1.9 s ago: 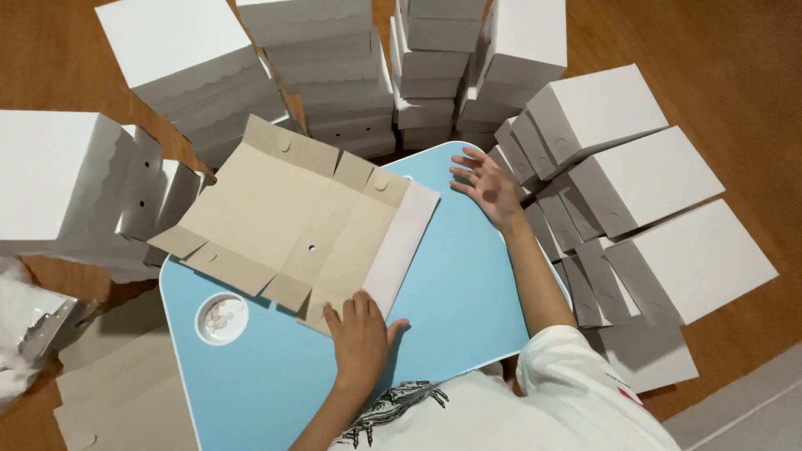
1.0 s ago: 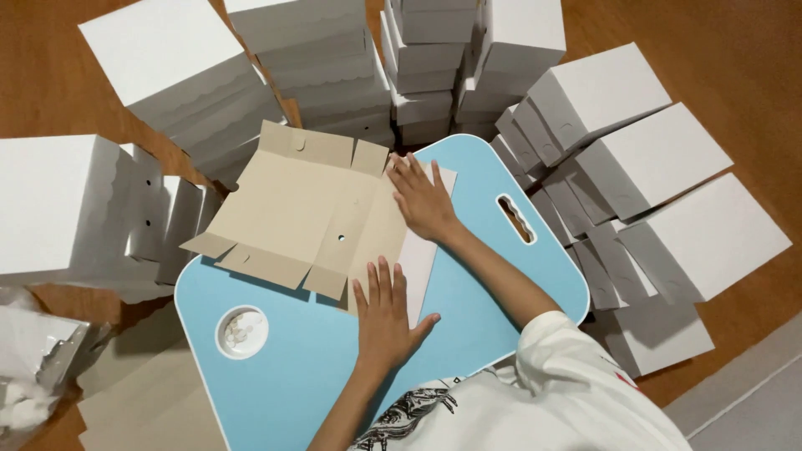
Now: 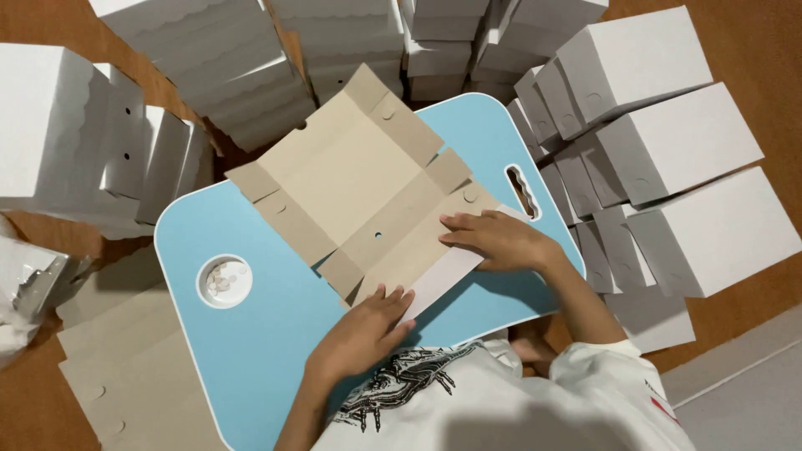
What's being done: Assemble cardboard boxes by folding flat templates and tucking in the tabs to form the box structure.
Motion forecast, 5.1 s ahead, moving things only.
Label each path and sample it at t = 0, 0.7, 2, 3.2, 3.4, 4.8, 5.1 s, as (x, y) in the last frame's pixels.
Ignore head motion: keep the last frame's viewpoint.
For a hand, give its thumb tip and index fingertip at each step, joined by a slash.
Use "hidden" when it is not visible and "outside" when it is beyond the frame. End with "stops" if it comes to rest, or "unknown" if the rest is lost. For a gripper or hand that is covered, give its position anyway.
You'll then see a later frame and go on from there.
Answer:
flat tan and white cardboard box template: (370, 210) (361, 192) (357, 195) (369, 216) (374, 202) (344, 191) (338, 189)
left hand: (410, 322)/(411, 294) (321, 231)/(314, 227) (383, 258)/(326, 217) (291, 243)/(270, 242) (294, 228)/(263, 214) (360, 265)/(304, 224) (364, 264)/(304, 225)
right hand: (483, 259)/(443, 238) (419, 199)/(415, 164) (387, 181)/(379, 148) (386, 260)/(376, 209) (400, 228)/(402, 216) (321, 244)/(302, 210) (348, 171)/(340, 140)

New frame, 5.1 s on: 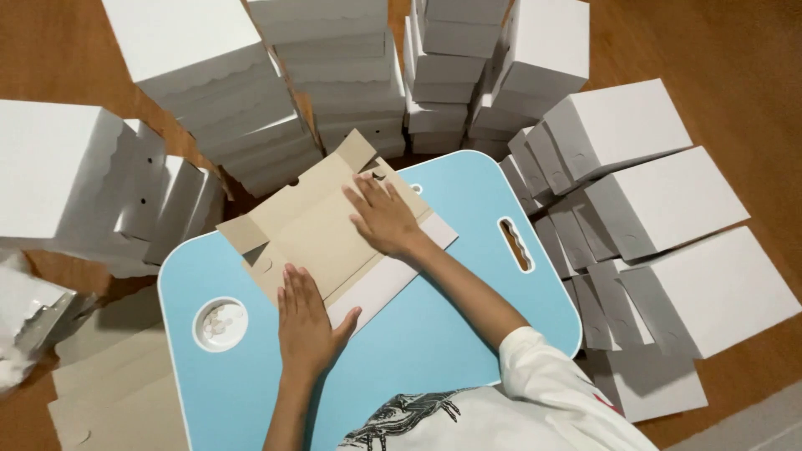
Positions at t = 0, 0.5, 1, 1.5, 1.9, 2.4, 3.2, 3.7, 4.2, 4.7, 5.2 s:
flat tan and white cardboard box template: (336, 236) (348, 237) (397, 250) (398, 269) (387, 267) (388, 271) (409, 265) (417, 272) (407, 270) (430, 286) (425, 323)
left hand: (357, 309)/(301, 269) (375, 309)/(310, 263) (404, 334)/(361, 276) (393, 314)/(343, 272) (375, 302)/(329, 266) (368, 248)/(324, 220) (418, 220)/(404, 176) (401, 221)/(400, 174) (393, 183)/(394, 163) (423, 304)/(418, 263) (464, 407)/(497, 394)
right hand: (346, 219)/(341, 189) (305, 263)/(293, 235) (352, 200)/(360, 170) (382, 258)/(381, 234) (376, 262)/(371, 231) (381, 247)/(375, 217) (411, 208)/(410, 184) (424, 186)/(413, 173) (407, 194)/(397, 177) (409, 185)/(399, 171) (318, 287)/(311, 285)

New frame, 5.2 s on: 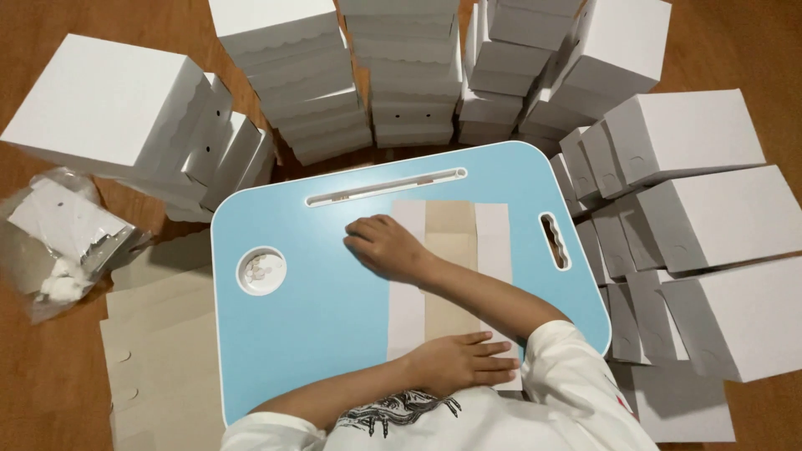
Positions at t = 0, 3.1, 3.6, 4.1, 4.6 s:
flat tan and white cardboard box template: (451, 294) (442, 272) (432, 281) (444, 273) (429, 264)
left hand: (477, 383)/(513, 375) (549, 356)/(555, 358) (399, 299)/(399, 272) (343, 301)/(345, 270) (302, 291)/(292, 267)
right hand: (353, 243)/(348, 241) (407, 248)/(405, 250) (460, 286)/(456, 277) (509, 288)/(504, 285) (525, 283)/(517, 275)

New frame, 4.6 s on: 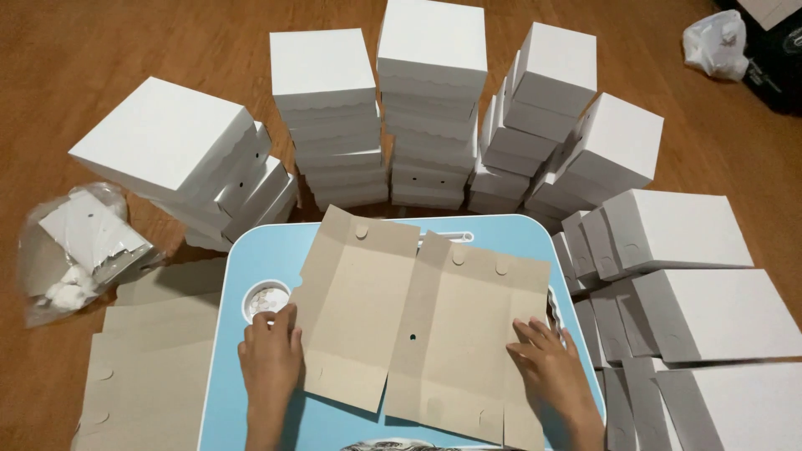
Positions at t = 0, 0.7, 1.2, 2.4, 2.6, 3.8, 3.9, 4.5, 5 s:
flat tan and white cardboard box template: (424, 326) (399, 319) (392, 321) (403, 293) (404, 293) (421, 280) (424, 280) (416, 285) (395, 283)
left hand: (295, 334)/(291, 309) (449, 414)/(451, 356) (455, 430)/(452, 352) (459, 363)/(447, 305) (455, 363)/(449, 312) (460, 348)/(447, 299) (466, 355)/(452, 300) (431, 386)/(467, 374) (417, 376)/(432, 337)
right hand: (516, 359)/(509, 350) (473, 447)/(477, 352) (492, 342)/(489, 322) (423, 346)/(426, 302) (432, 351)/(431, 307) (456, 345)/(458, 304) (464, 339)/(467, 300) (458, 344)/(460, 304) (432, 358)/(435, 315)

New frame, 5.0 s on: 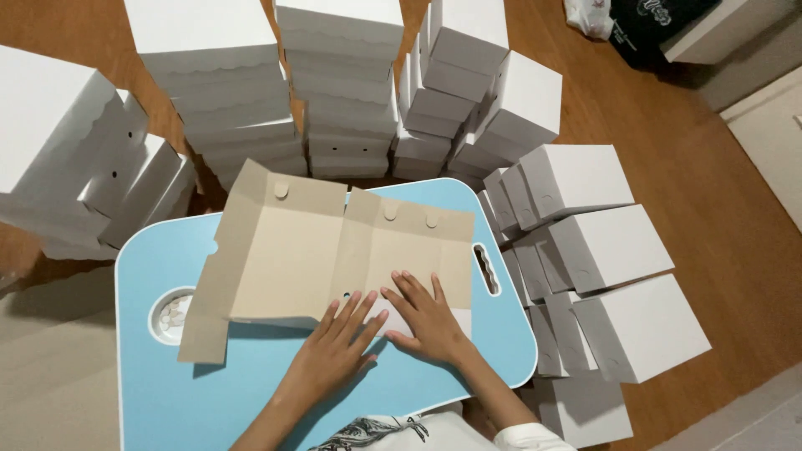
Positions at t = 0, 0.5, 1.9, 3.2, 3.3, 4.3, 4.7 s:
flat tan and white cardboard box template: (336, 263) (339, 276) (359, 274) (368, 261) (376, 261) (371, 292) (380, 316)
left hand: (373, 353)/(385, 312) (334, 328)/(338, 284) (324, 346)/(309, 294) (282, 279)/(244, 253) (286, 262)/(255, 236) (351, 183)/(317, 171) (381, 212)/(356, 184)
right hand: (386, 332)/(382, 289) (386, 330)/(386, 295) (340, 319)/(343, 269) (350, 305)/(354, 265) (355, 306)/(360, 265) (317, 360)/(315, 300) (435, 227)/(442, 200)

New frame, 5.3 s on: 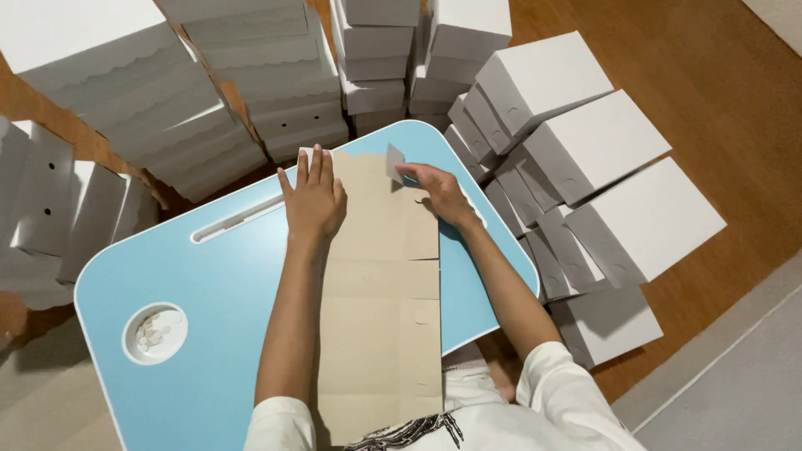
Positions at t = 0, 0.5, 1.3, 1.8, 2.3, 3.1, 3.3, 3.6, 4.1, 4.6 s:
flat tan and white cardboard box template: (373, 288) (366, 286) (369, 277) (366, 276) (370, 273) (363, 268) stops
left hand: (337, 183)/(326, 156) (373, 183)/(326, 154) (374, 168)/(330, 149) (374, 169)/(332, 150) (371, 169)/(330, 150) (343, 162)/(299, 150) stops
right hand: (418, 169)/(398, 164) (404, 198)/(397, 182) (410, 184)/(398, 184) (415, 175)/(396, 172) (412, 158)/(397, 145) (393, 165)/(396, 132) (387, 172)/(390, 135) (358, 227)/(351, 189) (333, 208)/(351, 161) (333, 213)/(355, 165)

